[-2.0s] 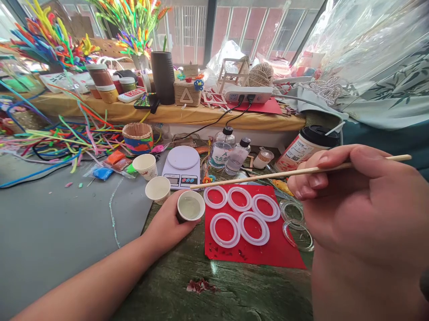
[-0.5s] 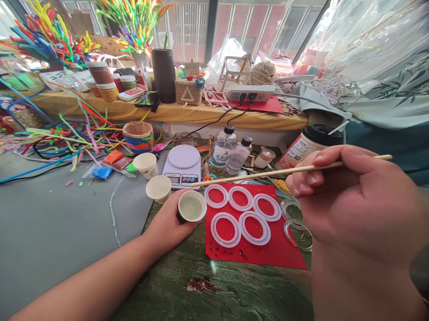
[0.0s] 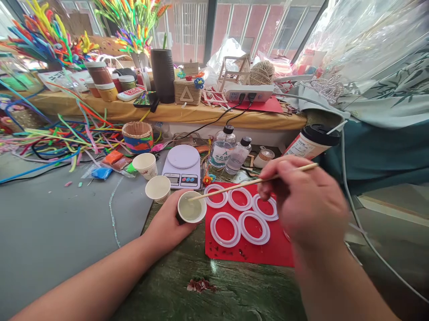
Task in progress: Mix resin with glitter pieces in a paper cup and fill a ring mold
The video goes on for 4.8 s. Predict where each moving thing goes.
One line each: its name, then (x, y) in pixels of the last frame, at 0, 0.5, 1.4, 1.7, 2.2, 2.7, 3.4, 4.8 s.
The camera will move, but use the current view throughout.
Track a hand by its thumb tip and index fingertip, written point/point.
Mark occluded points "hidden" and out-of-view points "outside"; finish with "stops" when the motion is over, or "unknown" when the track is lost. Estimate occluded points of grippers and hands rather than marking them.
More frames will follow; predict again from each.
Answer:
wooden stirring stick: (249, 183) (232, 183) (257, 175) (265, 173) (227, 205) (235, 202) (237, 209) (230, 197)
left hand: (196, 217)/(195, 194) (196, 215)/(196, 193) (197, 216)/(195, 193) (197, 216)/(195, 193) (197, 215)/(196, 194) (196, 214)/(193, 195) (197, 220)/(195, 199) (197, 218)/(200, 203)
right hand: (276, 161)/(268, 175) (255, 164)/(253, 172) (309, 153)/(315, 162) (301, 154)/(303, 166) (235, 191)/(230, 212) (249, 204)/(240, 215) (238, 212)/(259, 232) (238, 193)/(230, 207)

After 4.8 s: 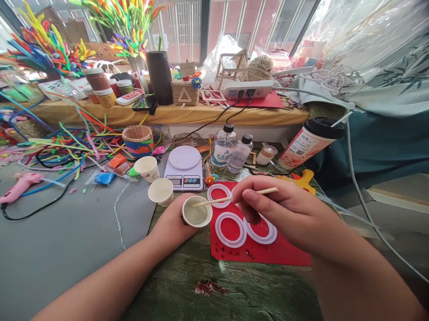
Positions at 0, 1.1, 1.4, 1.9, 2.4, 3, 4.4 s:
wooden stirring stick: (233, 198) (246, 206) (244, 211) (248, 214) (250, 201) (243, 201) (235, 201)
right hand: (241, 194)/(234, 208) (241, 191)/(254, 227) (243, 189)/(254, 225) (241, 201)/(251, 234) (251, 182)/(246, 211) (246, 184)/(243, 212) (242, 186)/(236, 216)

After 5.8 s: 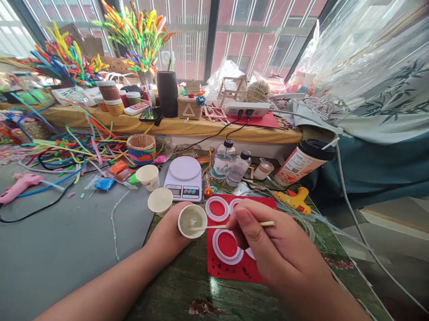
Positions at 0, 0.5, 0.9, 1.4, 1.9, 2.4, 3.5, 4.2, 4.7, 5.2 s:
wooden stirring stick: (231, 226) (233, 228) (237, 213) (242, 225) (241, 216) (241, 218) (240, 225) stops
paper cup of resin: (192, 222) (193, 221) (194, 218) (200, 227) (199, 223) stops
left hand: (200, 227)/(202, 218) (200, 230)/(198, 211) (195, 231)/(196, 208) (203, 237)/(203, 215) (203, 234)/(203, 212) (203, 233)/(203, 213) stops
right hand: (238, 203)/(237, 237) (242, 204)/(239, 237) (245, 198)/(235, 223) (248, 197)/(246, 227) (242, 199)/(242, 229) (239, 203)/(246, 239) (239, 213)/(252, 249) (237, 209)/(249, 244) stops

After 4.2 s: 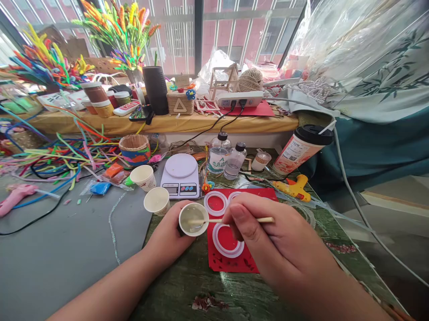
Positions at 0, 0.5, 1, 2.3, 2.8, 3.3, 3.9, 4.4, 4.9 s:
wooden stirring stick: (231, 221) (230, 220) (230, 221) (230, 216) (232, 218) (229, 213) (230, 213) (229, 214) (233, 210)
right hand: (227, 204)/(242, 238) (228, 202)/(243, 238) (227, 202)/(241, 237) (227, 198)/(239, 234) (225, 201)/(240, 237) (226, 202)/(240, 238) (226, 195)/(237, 230) (229, 193)/(240, 227) (230, 193)/(241, 226)

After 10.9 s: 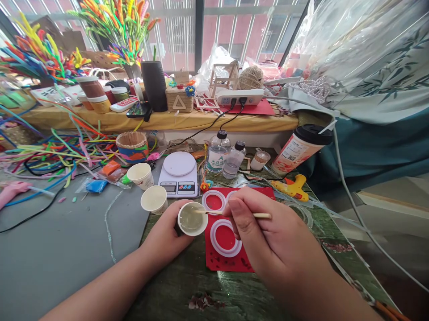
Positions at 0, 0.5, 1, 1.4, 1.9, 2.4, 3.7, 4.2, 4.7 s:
right hand: (228, 199)/(236, 235) (228, 199)/(237, 234) (227, 200)/(237, 235) (227, 198)/(236, 234) (227, 195)/(238, 231) (227, 196)/(239, 231) (227, 196)/(238, 232) (229, 191)/(237, 225) (228, 193)/(238, 229)

